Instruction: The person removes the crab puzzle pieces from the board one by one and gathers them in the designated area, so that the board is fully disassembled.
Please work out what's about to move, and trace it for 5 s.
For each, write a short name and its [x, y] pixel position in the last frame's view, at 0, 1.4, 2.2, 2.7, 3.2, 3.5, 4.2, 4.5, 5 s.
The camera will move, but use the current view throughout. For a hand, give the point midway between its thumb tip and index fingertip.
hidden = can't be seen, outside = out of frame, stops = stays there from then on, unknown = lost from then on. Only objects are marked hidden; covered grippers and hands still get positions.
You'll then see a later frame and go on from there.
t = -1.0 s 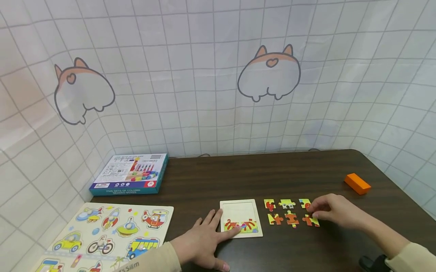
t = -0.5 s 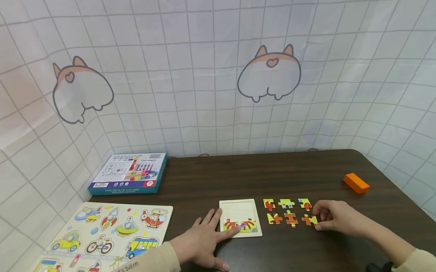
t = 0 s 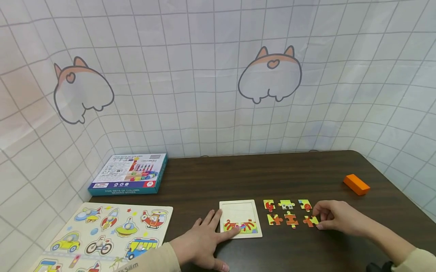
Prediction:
crab puzzle corner piece with striped legs: [230, 225] [230, 225] [230, 225] [230, 225] [229, 224] [230, 224] [238, 212] [268, 218] [280, 238]
right hand: [310, 218] [309, 217] [282, 213] [232, 218] [227, 219] [227, 218] [236, 204] [258, 210] [272, 229]

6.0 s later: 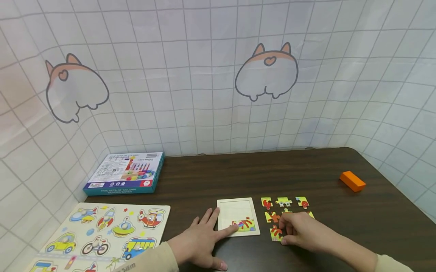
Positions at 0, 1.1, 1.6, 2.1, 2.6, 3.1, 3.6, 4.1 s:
right hand: [277, 233] [277, 233] [277, 233] [276, 233] [257, 222] [239, 222] stops

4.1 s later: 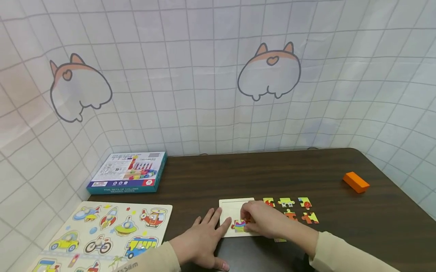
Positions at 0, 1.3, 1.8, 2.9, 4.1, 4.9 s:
crab puzzle edge piece with rainbow belly: [240, 225] [293, 223] [299, 236] stops
right hand: [242, 222] [292, 217] [297, 227] [298, 233] stops

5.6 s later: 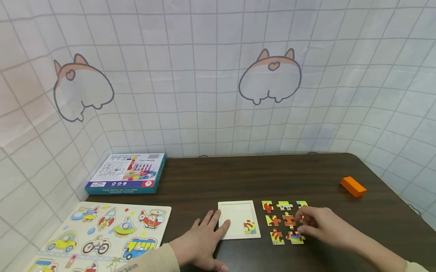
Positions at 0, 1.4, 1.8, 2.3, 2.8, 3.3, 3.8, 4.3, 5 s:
crab puzzle corner piece with striped legs and blue spot: [250, 227] [250, 227] [250, 227] [250, 227] [250, 227] [250, 227] [250, 228] [251, 226] [284, 215]
right hand: [290, 224] [297, 236] [297, 236] [297, 235] [292, 228] [253, 221] [248, 226] [248, 224] [279, 211]

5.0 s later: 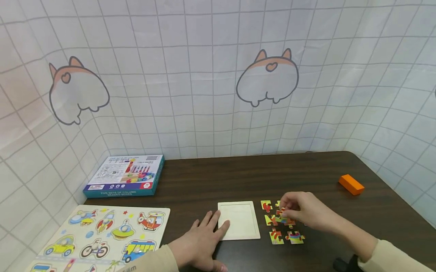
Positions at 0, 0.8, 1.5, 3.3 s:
crab puzzle corner piece with striped legs and blue spot: [282, 215] [315, 239] [316, 238] hidden
right hand: [277, 211] [310, 227] [316, 235] unknown

